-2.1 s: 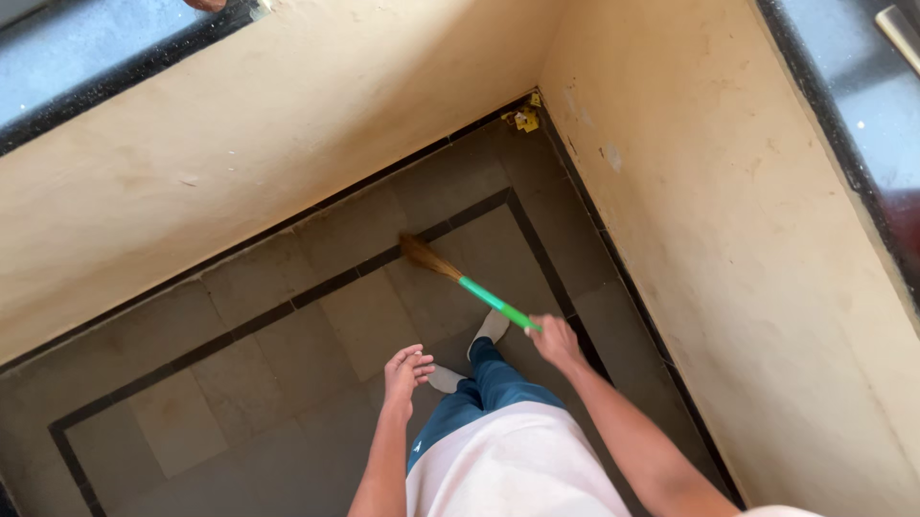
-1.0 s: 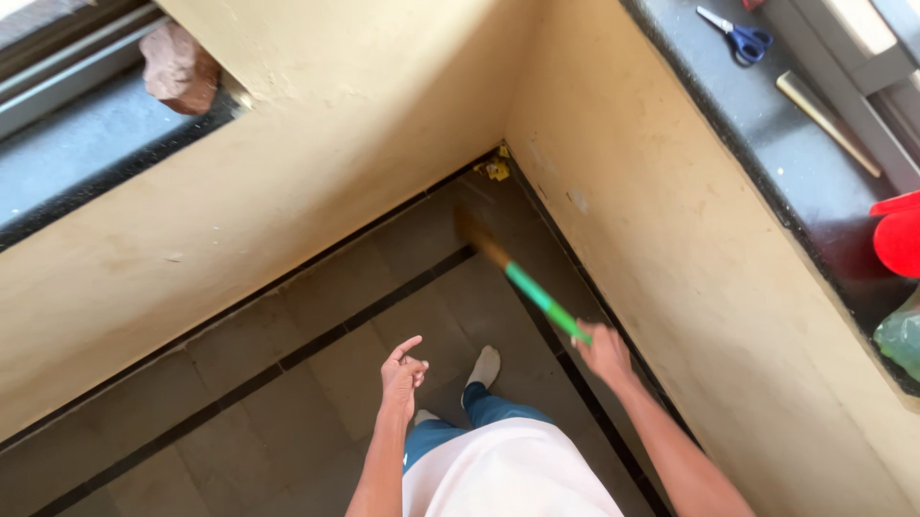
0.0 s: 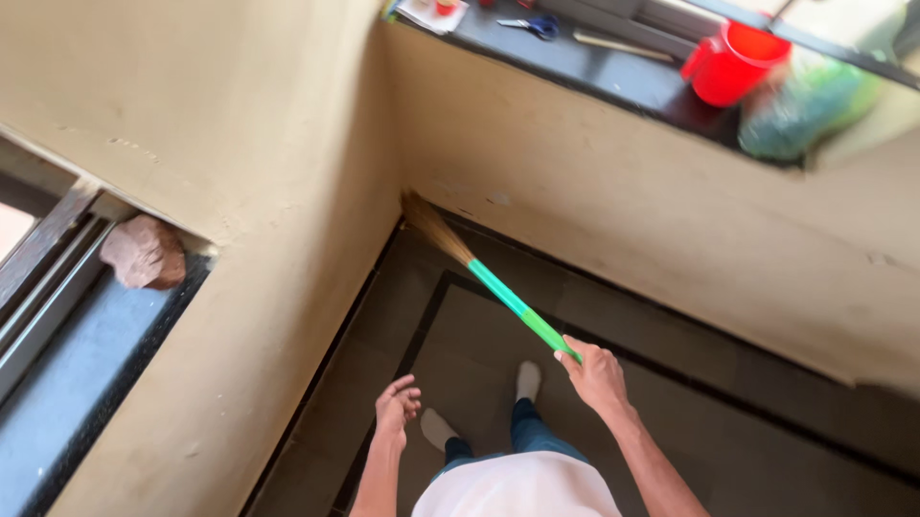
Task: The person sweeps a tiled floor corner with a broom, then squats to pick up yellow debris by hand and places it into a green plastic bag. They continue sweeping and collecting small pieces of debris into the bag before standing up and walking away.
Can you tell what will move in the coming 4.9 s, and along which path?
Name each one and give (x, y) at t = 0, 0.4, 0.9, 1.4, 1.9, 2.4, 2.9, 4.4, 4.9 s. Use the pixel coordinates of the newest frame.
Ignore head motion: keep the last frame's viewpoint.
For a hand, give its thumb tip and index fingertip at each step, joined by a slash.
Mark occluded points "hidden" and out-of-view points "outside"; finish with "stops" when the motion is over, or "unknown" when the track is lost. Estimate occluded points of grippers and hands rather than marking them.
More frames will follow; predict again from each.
grass broom with green handle: (489, 279) (605, 411) outside (570, 386) (699, 442) (665, 341) (796, 466) (820, 219) (894, 186)
left hand: (411, 408)/(412, 378) (436, 423)/(438, 400) (429, 440)/(433, 423) (401, 376)/(412, 368) (412, 361)/(423, 358) (421, 368)/(429, 360) (461, 375)/(469, 368) (537, 336)/(535, 326) (705, 249)/(701, 242)
right hand: (559, 354)/(567, 338) (607, 462)/(608, 456) outside (549, 440)/(549, 436) (637, 474)/(633, 485) (585, 407)/(582, 404) (680, 498)/(680, 498) (676, 253)/(678, 256) (693, 248)/(696, 251)

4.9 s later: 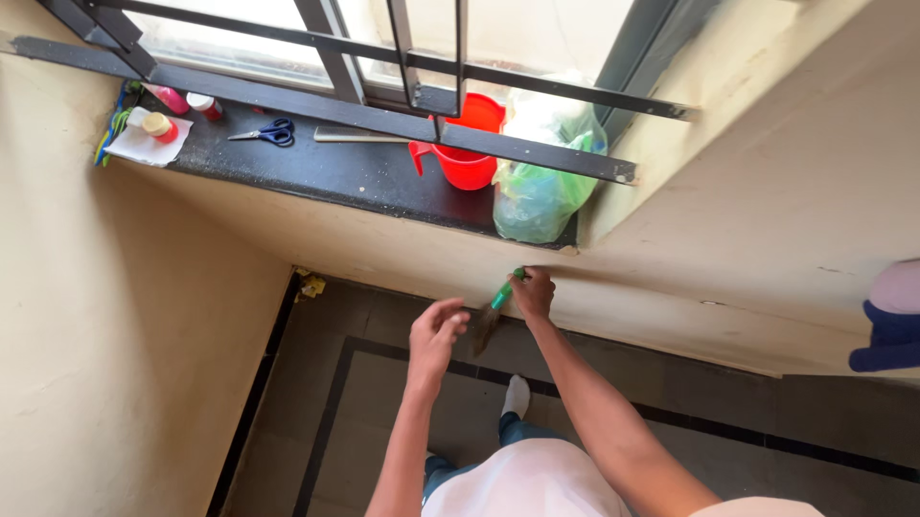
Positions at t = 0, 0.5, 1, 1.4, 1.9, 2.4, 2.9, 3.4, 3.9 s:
thin green plastic bag: (553, 184) (553, 184) (553, 184) (553, 184) (553, 184) (553, 184) (496, 181) (581, 210) (632, 223)
left hand: (459, 317)/(462, 303) (474, 219)/(482, 200) (503, 151)/(495, 156) (485, 163)/(493, 111) (452, 192)/(456, 171) (457, 211)/(460, 195) (471, 198)/(471, 183) (546, 209)/(535, 188) (556, 212)/(542, 178)
right hand: (508, 273)/(517, 274) (507, 302)/(521, 287) (515, 371)/(519, 357) (502, 352)/(500, 337) (486, 215)/(478, 165) (495, 215)/(484, 194) (502, 215)/(512, 194) (599, 220)/(604, 214) (685, 237)/(668, 224)

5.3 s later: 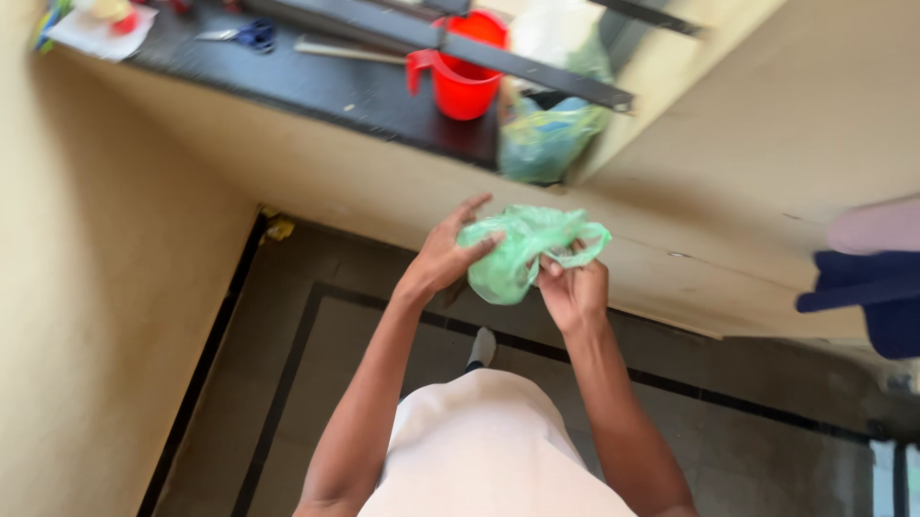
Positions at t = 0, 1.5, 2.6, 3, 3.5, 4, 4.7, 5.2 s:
thin green plastic bag: (520, 247) (188, 273) outside (198, 313) (143, 248) (151, 229) (203, 227) (217, 233)
left hand: (494, 232)/(486, 196) (216, 264)/(213, 249) outside/(3, 247) (186, 298)/(191, 288) (163, 274)/(142, 255) (174, 254)/(159, 240) (186, 218)/(188, 219) (203, 219)/(193, 215)
right hand: (572, 240)/(564, 230) (144, 233)/(135, 224) (120, 157)/(124, 151) (244, 233)/(246, 233) (208, 231)/(182, 187) (200, 202)/(185, 165) (236, 193)/(222, 171) (254, 206)/(250, 186)

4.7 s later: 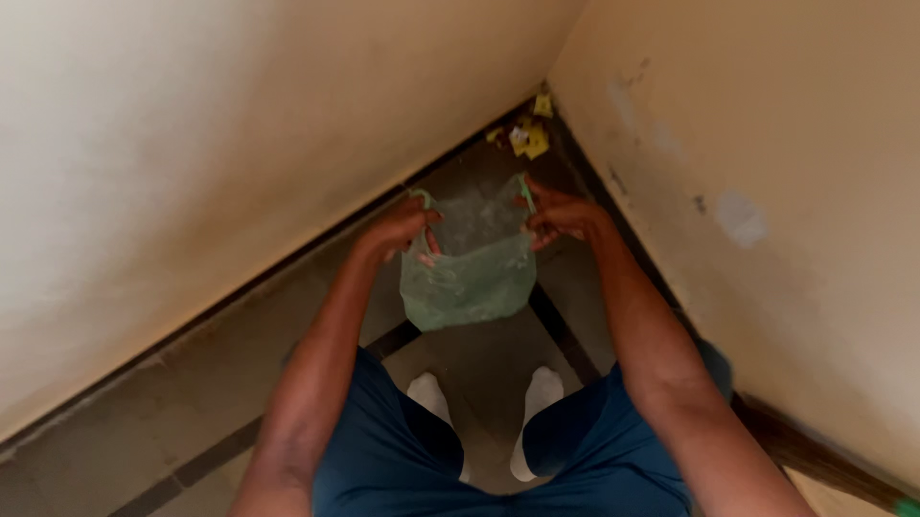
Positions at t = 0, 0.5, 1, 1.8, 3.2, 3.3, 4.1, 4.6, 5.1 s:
thin green plastic bag: (469, 266) (447, 254) (459, 263) (467, 226) (487, 209) (490, 207) (480, 231) (475, 229) (473, 222)
yellow and white wrapper scraps: (528, 138) (528, 138) (528, 138) (517, 138) (553, 116) (546, 122) (496, 185) (456, 234) (457, 222)
left hand: (441, 212)/(426, 198) (443, 213)/(424, 184) (447, 221)/(445, 214) (461, 184)/(468, 174) (467, 177)/(498, 125) (467, 178)/(497, 124) (461, 192)/(497, 148) (446, 194)/(473, 148) (444, 201)/(477, 164)
right hand: (528, 230)/(525, 173) (505, 237)/(514, 200) (539, 188)/(538, 186) (520, 146)/(531, 124) (558, 119)/(561, 108) (553, 123)/(556, 116) (466, 205)/(461, 198) (505, 182)/(495, 179) (525, 167)/(529, 164)

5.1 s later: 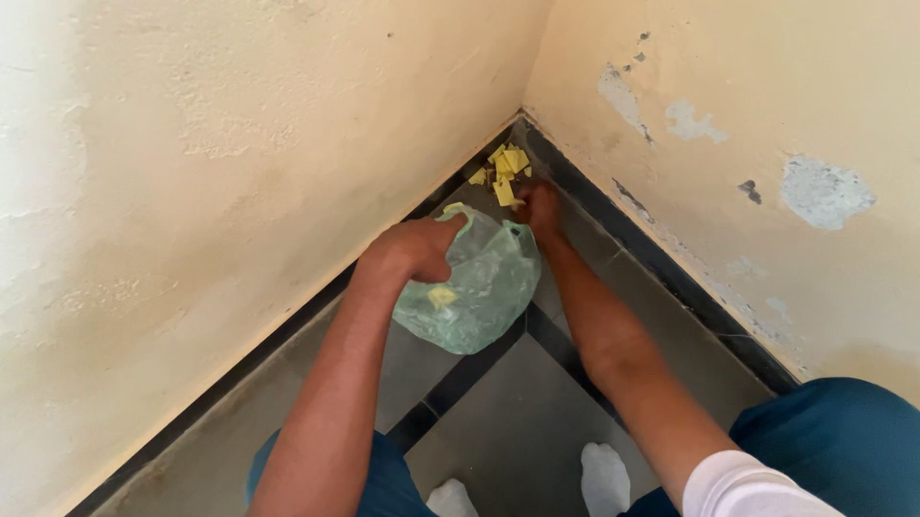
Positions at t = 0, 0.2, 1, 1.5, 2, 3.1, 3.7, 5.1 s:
thin green plastic bag: (467, 287) (460, 294) (471, 308) (460, 294) (477, 280) (495, 292) (501, 276) (482, 284)
yellow and white wrapper scraps: (441, 297) (437, 308) (444, 306) (443, 294) (458, 278) hidden hidden (462, 287)
left hand: (424, 269)/(458, 214) (428, 275)/(453, 218) (453, 268)/(444, 207) (434, 239)/(455, 185) (454, 220)/(473, 163) (442, 253)/(452, 195) (443, 261)/(456, 204) (437, 263)/(469, 201)
right hand: (519, 205)/(522, 201) (502, 199)/(502, 193) (466, 288)/(448, 274) (477, 231)/(472, 223) (505, 213)/(502, 209) (484, 285)/(485, 212) (481, 250)/(482, 211) (500, 206)/(493, 172)

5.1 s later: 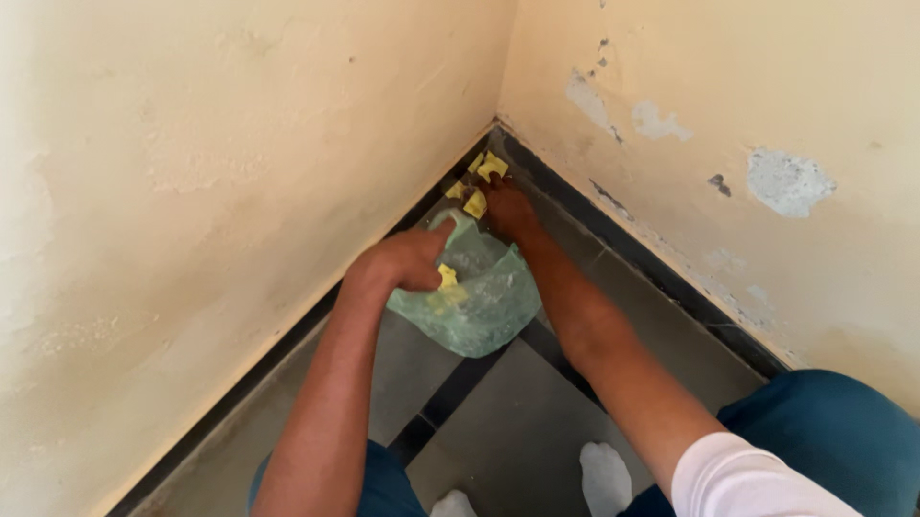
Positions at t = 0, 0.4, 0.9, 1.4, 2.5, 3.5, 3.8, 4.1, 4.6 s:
thin green plastic bag: (469, 294) (465, 312) (474, 305) (476, 283) (470, 295) (453, 337) (459, 333) (455, 326) (444, 313)
yellow and white wrapper scraps: (448, 299) (447, 314) (442, 314) (444, 297) (435, 302) (419, 344) (422, 336) (433, 323) (426, 326)
yellow paper scraps: (492, 167) (492, 167) (502, 184) (499, 174) (488, 232) hidden hidden hidden hidden
small yellow scrap: hidden hidden hidden hidden hidden (500, 228) (505, 212) (428, 302) hidden
left hand: (421, 277)/(450, 212) (424, 286)/(451, 221) (425, 272)/(439, 205) (433, 283)/(455, 214) (434, 271)/(444, 198) (425, 297)/(457, 263) (426, 288)/(450, 231) (435, 286)/(443, 222) (403, 297)/(444, 262)
right hand: (487, 214)/(477, 181) (478, 227)/(477, 213) (521, 186)/(521, 177) (509, 182)/(513, 165) (491, 221)/(486, 212) (511, 244)/(506, 239) (506, 222)/(506, 211) (450, 298)/(436, 290) (500, 285)/(529, 261)

